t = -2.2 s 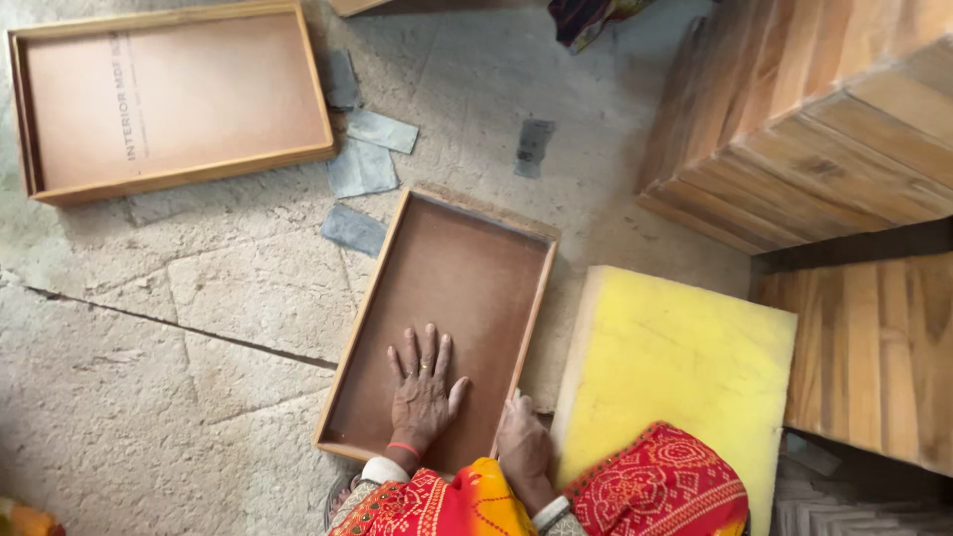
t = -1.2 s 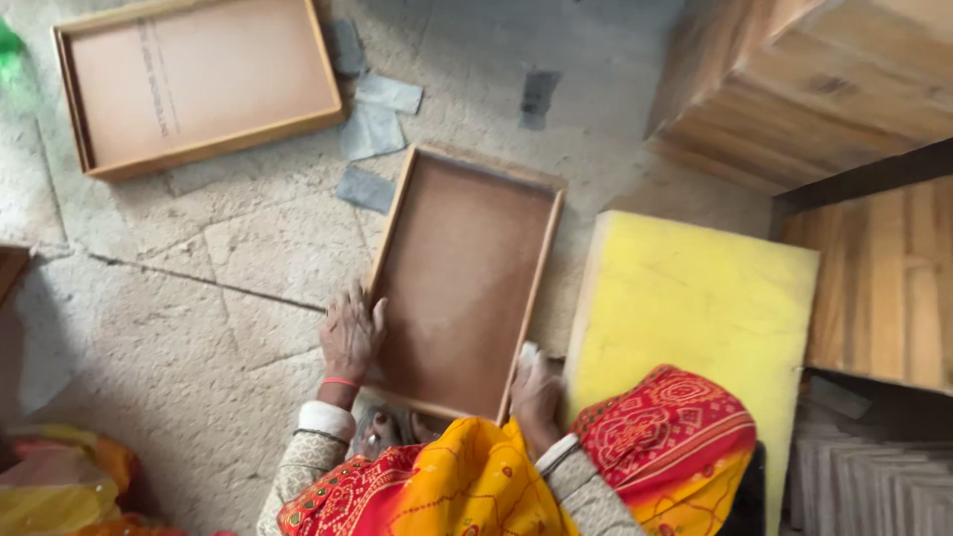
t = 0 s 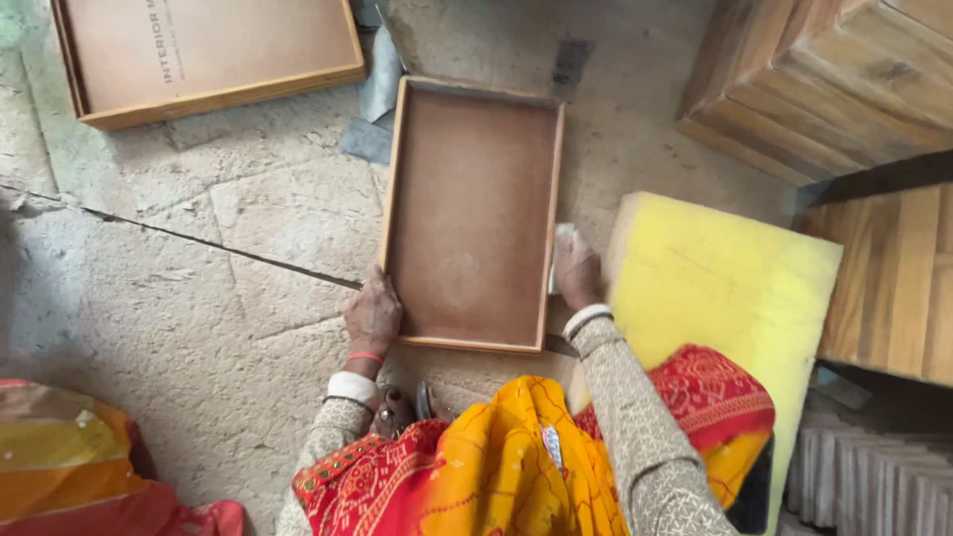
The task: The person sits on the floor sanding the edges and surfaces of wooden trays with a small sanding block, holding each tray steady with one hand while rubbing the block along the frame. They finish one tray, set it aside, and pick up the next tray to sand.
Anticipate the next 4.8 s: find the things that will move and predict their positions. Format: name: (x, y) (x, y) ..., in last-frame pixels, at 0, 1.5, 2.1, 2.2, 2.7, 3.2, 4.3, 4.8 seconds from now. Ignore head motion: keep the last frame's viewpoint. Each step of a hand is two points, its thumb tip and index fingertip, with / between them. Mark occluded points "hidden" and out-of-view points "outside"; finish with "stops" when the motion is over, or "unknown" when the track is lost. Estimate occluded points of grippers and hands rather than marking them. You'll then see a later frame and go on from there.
wooden tray with dark brown base: (475, 216) (481, 219) (482, 216) (481, 216) (476, 213) (479, 217) (380, 257) (376, 259)
small grey sanding block: (563, 253) (561, 296) (562, 365) (562, 354) (556, 358) (553, 356) (525, 329) (518, 239)
left hand: (388, 275)/(380, 270) (395, 289)/(385, 281) (393, 282)/(383, 273) (394, 286)/(385, 280) (391, 277)/(381, 272) (407, 231)/(389, 239) (452, 328)/(446, 332) (467, 312)/(455, 323)
right hand: (560, 234)/(559, 242) (545, 282)/(562, 296) (550, 348)/(556, 355) (552, 338)/(558, 347) (548, 330)/(548, 340) (549, 333)/(550, 338) (518, 317)/(525, 326) (509, 222)/(515, 224)

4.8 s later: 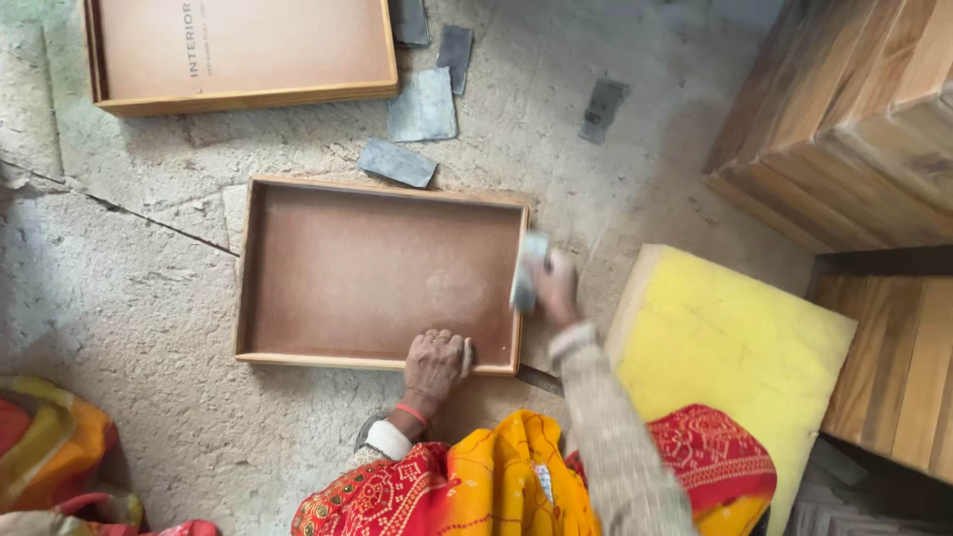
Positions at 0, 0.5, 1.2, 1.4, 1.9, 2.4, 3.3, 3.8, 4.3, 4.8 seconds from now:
small grey sanding block: (529, 271) (529, 235) (519, 281) (526, 294) (525, 264) (533, 231) (545, 193) (527, 204) (526, 211) (523, 255)
left hand: (469, 340)/(456, 349) (475, 337)/(462, 347) (487, 334)/(474, 343) (488, 335)/(474, 344) (486, 337)/(473, 345) (485, 338)/(473, 345) (483, 334)/(470, 341) (483, 330)/(472, 336) (484, 323)/(470, 330) (486, 321)/(472, 328)
right hand: (522, 253)/(527, 255) (518, 215)/(539, 230) (518, 305)/(510, 276) (543, 326)/(521, 290) (560, 259)/(524, 249) (556, 258)/(530, 227) (542, 225)/(539, 181) (534, 229)/(528, 181) (528, 241)/(528, 198) (535, 287)/(524, 243)

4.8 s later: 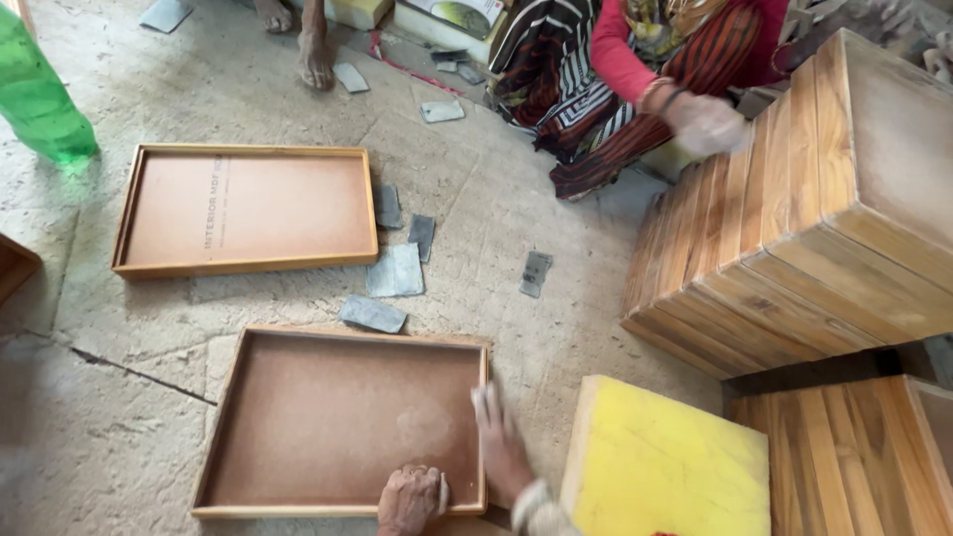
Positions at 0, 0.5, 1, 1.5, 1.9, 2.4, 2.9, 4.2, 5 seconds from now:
small grey sanding block: (481, 399) (477, 496) (477, 491) (476, 488) (476, 424) (514, 504) (493, 458) (486, 415) (486, 354)
left hand: (449, 470)/(435, 479) (448, 470)/(435, 478) (445, 475)/(433, 481) (442, 474)/(429, 483) (440, 476)/(427, 485) (433, 483)/(424, 469) (442, 490)/(429, 440) (437, 485)/(427, 441) (435, 477)/(427, 435)
right hand: (494, 430)/(482, 387) (483, 499)/(467, 470) (489, 532)/(476, 473) outside/(476, 477) (489, 459)/(479, 412) (501, 487)/(516, 478) (488, 443)/(495, 447) (479, 411)/(480, 401) (478, 352)/(486, 337)

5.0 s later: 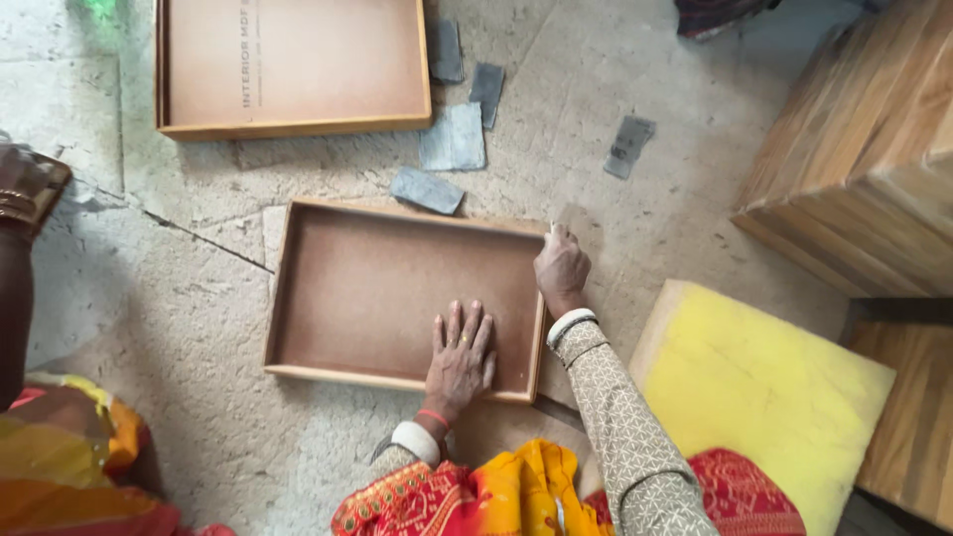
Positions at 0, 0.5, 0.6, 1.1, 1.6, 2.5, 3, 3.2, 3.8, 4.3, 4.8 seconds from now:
small grey sanding block: (557, 235) (560, 309) (562, 272) (559, 321) (549, 396) (562, 257) (559, 249) (554, 266) (555, 243) (544, 370) (547, 361)
right hand: (549, 232)/(559, 216) (557, 297)/(555, 293) (555, 252)/(557, 261) (555, 302)/(557, 309) (540, 370)/(540, 368) (558, 228)/(565, 245) (553, 223)/(564, 241) (551, 229)/(565, 246) (554, 214)/(566, 226) (542, 350)/(543, 346) (544, 338)/(546, 331)

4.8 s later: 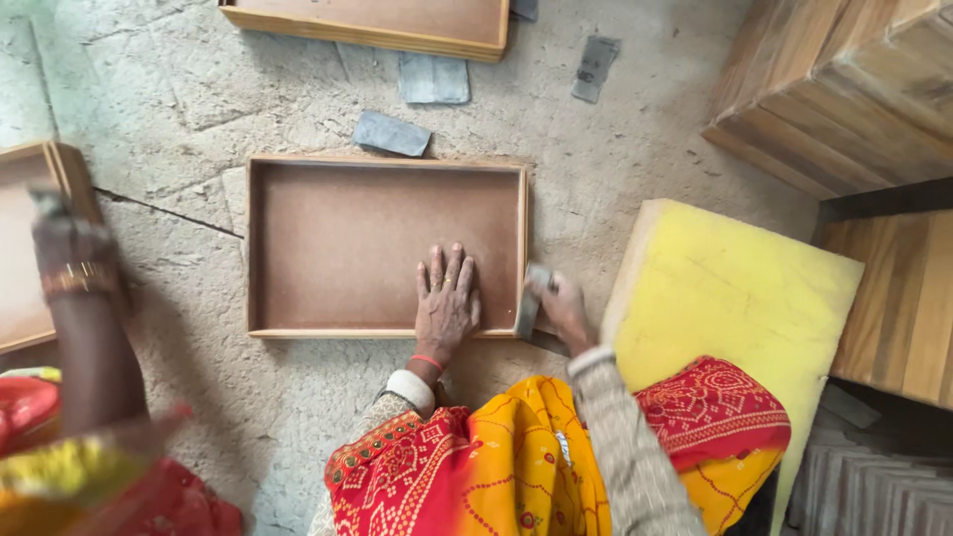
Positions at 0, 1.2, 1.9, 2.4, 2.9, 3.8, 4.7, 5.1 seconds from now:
wooden tray with dark brown base: (389, 247) hidden (386, 245) (390, 237) (444, 236) stops
small grey sanding block: (532, 299) (528, 319) (520, 360) (530, 306) (526, 297) (568, 203) (580, 210) (523, 232)
right hand: (527, 277)/(529, 270) (527, 324)/(531, 306) (522, 349)/(533, 345) (540, 289)/(541, 285) (537, 279)/(533, 282) (576, 187)/(597, 162) (566, 227)/(585, 199) (549, 233)/(587, 195)

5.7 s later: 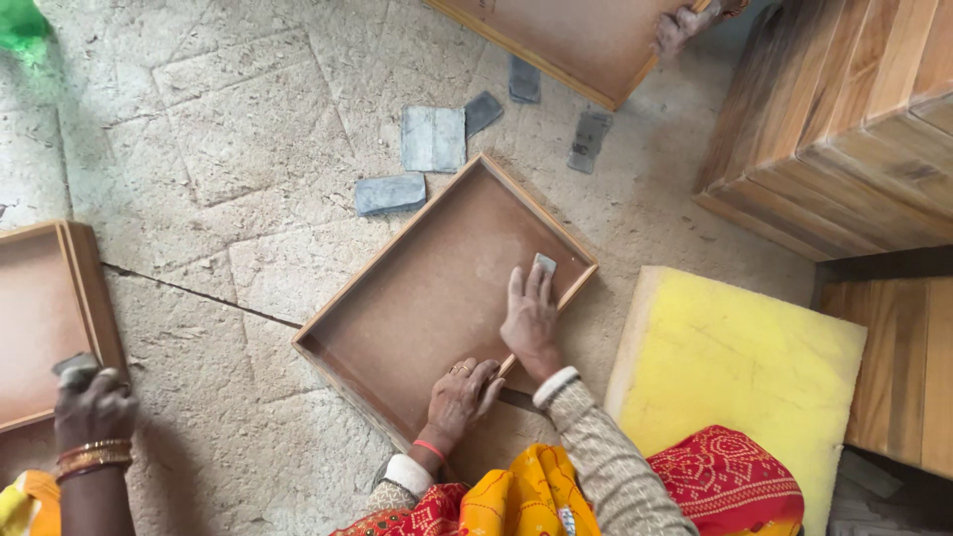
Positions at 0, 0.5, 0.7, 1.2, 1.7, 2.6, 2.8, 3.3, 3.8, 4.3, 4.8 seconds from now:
wooden tray with dark brown base: (444, 304) (445, 303) (444, 300) (439, 305) (436, 303) (444, 316) (444, 310) (439, 295) (428, 274) (424, 276) (444, 278)
small grey sanding block: (542, 271) (593, 251) (591, 246) (586, 260) (568, 224) (477, 157) (510, 187) (617, 324) (594, 349) (549, 269) hidden
left hand: (501, 381)/(494, 367) (503, 383)/(497, 369) (501, 380)/(494, 371) (497, 385)/(494, 370) (497, 386)/(494, 367) (501, 389)/(506, 358) (501, 383)/(505, 354) (490, 365)/(496, 353) (395, 212)/(376, 242) (428, 239)/(396, 222) (431, 266)/(423, 235)
right hand: (514, 306)/(519, 263) (590, 285)/(590, 237) (592, 294)/(586, 243) (584, 288)/(587, 241) (542, 278)/(556, 228) (472, 188)/(474, 138) (518, 215)/(507, 166) (610, 347)/(622, 298) (600, 352)/(600, 322) (555, 300)/(542, 261) (445, 421)/(438, 374)

